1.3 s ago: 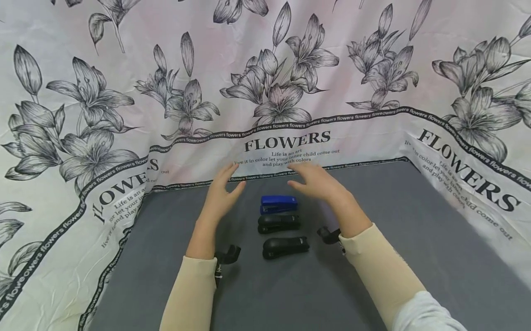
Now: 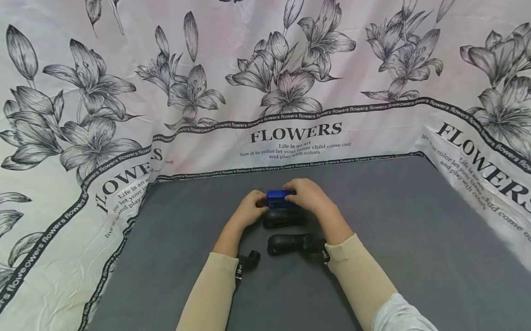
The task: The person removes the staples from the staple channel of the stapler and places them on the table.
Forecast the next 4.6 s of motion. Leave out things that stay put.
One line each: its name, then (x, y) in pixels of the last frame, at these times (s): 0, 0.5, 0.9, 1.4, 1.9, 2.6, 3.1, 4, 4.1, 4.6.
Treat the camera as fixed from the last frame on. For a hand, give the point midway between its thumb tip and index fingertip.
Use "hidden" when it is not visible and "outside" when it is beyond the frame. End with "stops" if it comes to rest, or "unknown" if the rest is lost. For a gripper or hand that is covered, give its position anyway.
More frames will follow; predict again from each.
blue stapler: (280, 199) (281, 198) (282, 197) (286, 198) (291, 200) (297, 200) stops
right hand: (287, 192) (288, 193) (291, 190) (293, 186) (302, 185) (319, 187) (328, 194) (324, 177) (323, 175) (308, 175)

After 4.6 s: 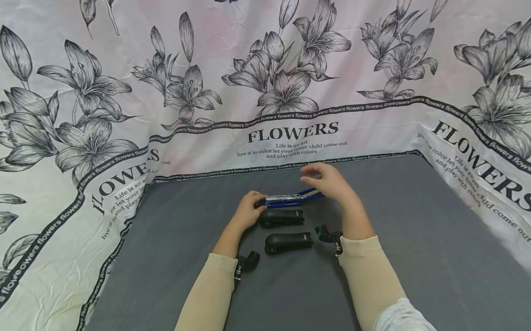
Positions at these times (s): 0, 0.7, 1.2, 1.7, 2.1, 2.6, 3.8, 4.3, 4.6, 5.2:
blue stapler: (297, 200) (292, 202) (287, 203) (288, 202) (286, 203) (282, 203) (296, 199) stops
strip of silver staples: hidden hidden (283, 197) (283, 197) (280, 197) (278, 196) (295, 180) (311, 173) (319, 172) (338, 174)
right hand: (305, 174) (287, 189) (292, 197) (292, 197) (287, 196) (282, 193) (302, 177) (318, 171) (327, 171) (345, 172)

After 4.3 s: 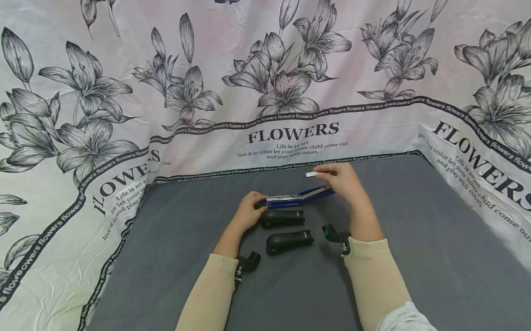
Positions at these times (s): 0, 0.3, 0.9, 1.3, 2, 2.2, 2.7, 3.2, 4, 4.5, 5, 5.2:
strip of silver staples: (311, 174) (319, 173) (338, 175) (347, 180) (349, 193) (347, 196) stops
right hand: (319, 172) (327, 171) (346, 173) (355, 178) (356, 190) (355, 193) (354, 193) (353, 180) (324, 167) (301, 172) (286, 184) (284, 191)

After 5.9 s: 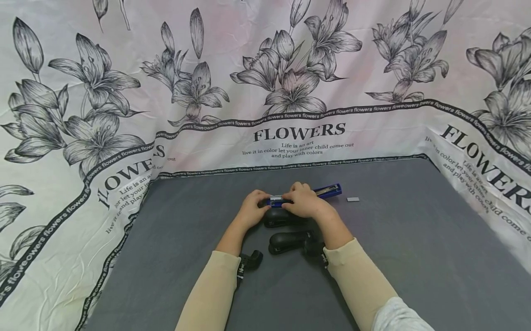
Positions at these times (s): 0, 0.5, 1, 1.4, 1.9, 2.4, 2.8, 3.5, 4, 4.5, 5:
blue stapler: (280, 203) (279, 203) (280, 204) (281, 204) (277, 204) (278, 204) (291, 202) (300, 199) stops
strip of silver staples: (277, 199) (277, 197) (277, 198) (276, 197) (274, 197) (274, 197) (281, 189) (297, 183) (310, 178) (326, 174) (337, 173)
right hand: (286, 201) (284, 198) (285, 197) (284, 197) (280, 193) (281, 192) (288, 186) (305, 181) (319, 176) (334, 172) (346, 171)

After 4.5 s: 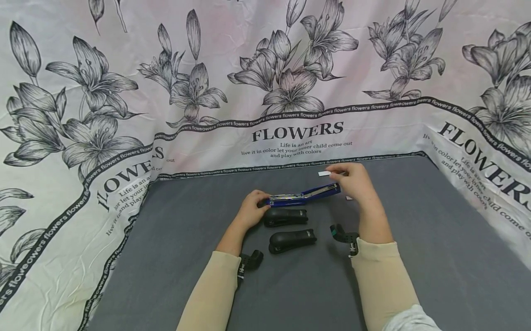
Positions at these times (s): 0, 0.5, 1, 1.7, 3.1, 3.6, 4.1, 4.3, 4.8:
blue stapler: (301, 199) (301, 199) (302, 199) (304, 198) (304, 198) (304, 198) (286, 202) (308, 195) (316, 194)
black stapler: (285, 217) (285, 217) (285, 217) (285, 217) (285, 217) (285, 217) (285, 217) (285, 217) (273, 217)
strip of silver staples: (324, 173) (336, 171) (355, 173) (371, 190) hidden (372, 195) stops
right hand: (333, 171) (344, 169) (363, 171) (380, 189) (356, 174) (325, 173) (286, 196) (276, 209) (275, 213)

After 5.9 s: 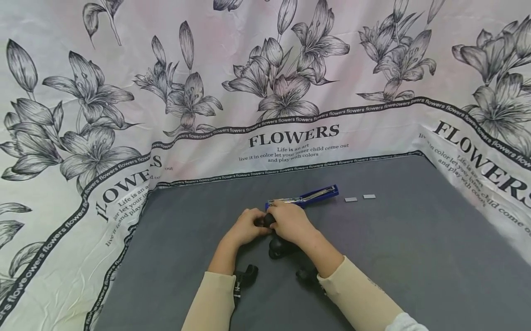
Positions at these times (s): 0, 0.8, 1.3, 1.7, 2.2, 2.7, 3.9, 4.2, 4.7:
black stapler: (270, 221) (285, 219) (292, 221) (297, 222) (300, 220) (301, 217) (301, 218) (298, 219) (289, 222)
right hand: (273, 220) (284, 204) (299, 200) (312, 199) (329, 201) (339, 205) (317, 200) (308, 206) (296, 219)

